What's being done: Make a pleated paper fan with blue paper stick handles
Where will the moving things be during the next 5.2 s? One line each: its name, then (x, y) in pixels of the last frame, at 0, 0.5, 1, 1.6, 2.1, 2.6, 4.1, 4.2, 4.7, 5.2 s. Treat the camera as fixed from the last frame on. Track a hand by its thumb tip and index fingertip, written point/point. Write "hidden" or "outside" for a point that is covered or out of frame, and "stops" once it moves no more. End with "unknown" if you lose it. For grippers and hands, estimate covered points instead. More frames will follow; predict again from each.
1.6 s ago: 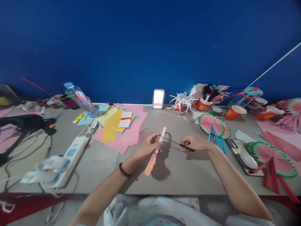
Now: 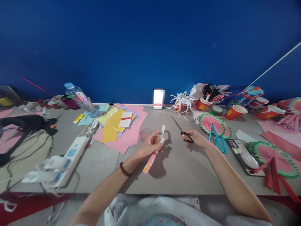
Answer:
pink and yellow pleated paper fan: (154, 156) (153, 155) (153, 154) (151, 154) (152, 152) (156, 134) (157, 149) stops
white double-sided tape roll: (163, 129) (164, 130) (164, 130) (166, 133) (171, 134) (167, 131) (170, 131) stops
left hand: (165, 144)/(164, 133) (165, 144)/(164, 134) (164, 143)/(164, 135) (165, 144)/(165, 138) (163, 141)/(163, 134) (158, 136)/(158, 128) (163, 138)/(161, 133) (164, 139)/(162, 134) (163, 138)/(162, 134) (163, 138)/(160, 133)
right hand: (180, 137)/(184, 141) (182, 133)/(186, 136) (180, 135)/(185, 136) (168, 134)/(164, 130) (170, 131)/(174, 133) (164, 134)/(168, 136) (164, 135)/(164, 131) (163, 135)/(163, 131) (165, 135)/(165, 132) (166, 135)/(164, 134)

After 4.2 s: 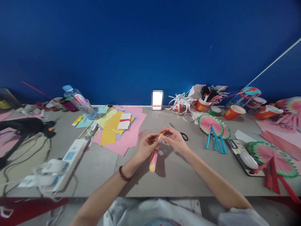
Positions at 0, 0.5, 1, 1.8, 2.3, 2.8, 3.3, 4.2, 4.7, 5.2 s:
pink and yellow pleated paper fan: (156, 151) (155, 151) (154, 152) (153, 151) (160, 142) stops
left hand: (162, 141)/(161, 136) (162, 140)/(161, 135) (161, 140)/(159, 134) (162, 141)/(159, 135) (162, 142)/(164, 144) (160, 138)/(162, 140) (160, 141)/(162, 144) (161, 142)/(160, 148) (159, 140)/(163, 143) (161, 140)/(163, 143)
right hand: (162, 137)/(161, 133) (164, 137)/(163, 134) (165, 136)/(162, 136) (163, 136)/(161, 133) (170, 129)/(169, 127) (165, 138)/(161, 136) (163, 139)/(158, 137) (163, 140)/(157, 139) (163, 139)/(158, 137) (164, 139)/(160, 139)

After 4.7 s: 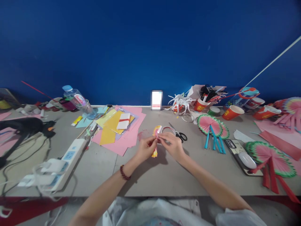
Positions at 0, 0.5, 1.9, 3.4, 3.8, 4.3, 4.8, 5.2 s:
left hand: (158, 140)/(162, 142) (160, 140)/(162, 142) (158, 138)/(160, 139) (160, 141)/(163, 139) (160, 141)/(164, 138) (159, 138)/(161, 135) (158, 137)/(161, 137) (155, 136)/(158, 133)
right hand: (162, 139)/(157, 137) (163, 139)/(159, 138) (187, 99)/(184, 100) (164, 126)/(162, 124) (164, 126)/(161, 125) (165, 129)/(160, 121) (157, 135)/(160, 118) (160, 135)/(162, 127)

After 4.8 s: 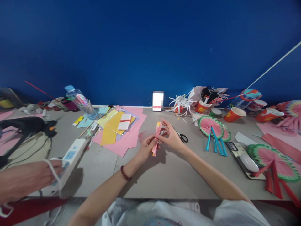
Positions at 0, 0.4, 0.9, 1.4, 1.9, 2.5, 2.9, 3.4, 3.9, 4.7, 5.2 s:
pink and yellow pleated paper fan: (157, 139) (155, 137) (151, 133) (150, 132) (151, 132) stops
left hand: (158, 138)/(162, 138) (156, 137)/(159, 134) (150, 132)/(154, 130) (151, 132)/(150, 134) (151, 131)/(151, 133) (153, 132)/(152, 134) (152, 131)/(151, 133) (149, 129)/(149, 131) (149, 129)/(149, 132) (150, 130)/(149, 132) (152, 131)/(150, 133)
right hand: (158, 136)/(161, 119) (161, 137)/(163, 128) (153, 148)/(152, 139) (158, 138)/(157, 134) (162, 130)/(159, 132) (161, 127)/(157, 124) (161, 127)/(158, 126) (160, 127)/(158, 127) (160, 128)/(158, 125) (162, 127)/(161, 123) (163, 126)/(160, 124)

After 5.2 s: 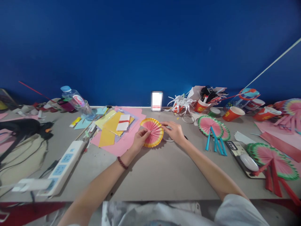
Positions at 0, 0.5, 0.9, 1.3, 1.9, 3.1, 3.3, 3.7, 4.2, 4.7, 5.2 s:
right hand: (162, 126)/(159, 124) (162, 126)/(159, 126) (163, 127)/(159, 127) (162, 128)/(158, 129) (160, 129)/(157, 128) (158, 131)/(157, 131) (158, 130)/(157, 131) (160, 129)/(159, 132) (156, 133)/(155, 134) (158, 131)/(157, 133) (155, 135)/(154, 135)

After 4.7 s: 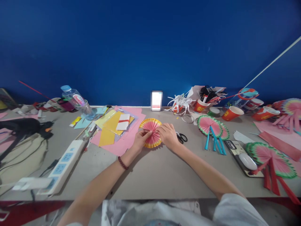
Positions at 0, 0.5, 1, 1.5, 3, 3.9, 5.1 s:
right hand: (158, 130)/(156, 132) (155, 134)/(154, 135) (157, 131)/(155, 132) (158, 131)/(156, 132) (163, 125)/(160, 127) (160, 130)/(159, 129) (160, 131)/(158, 132)

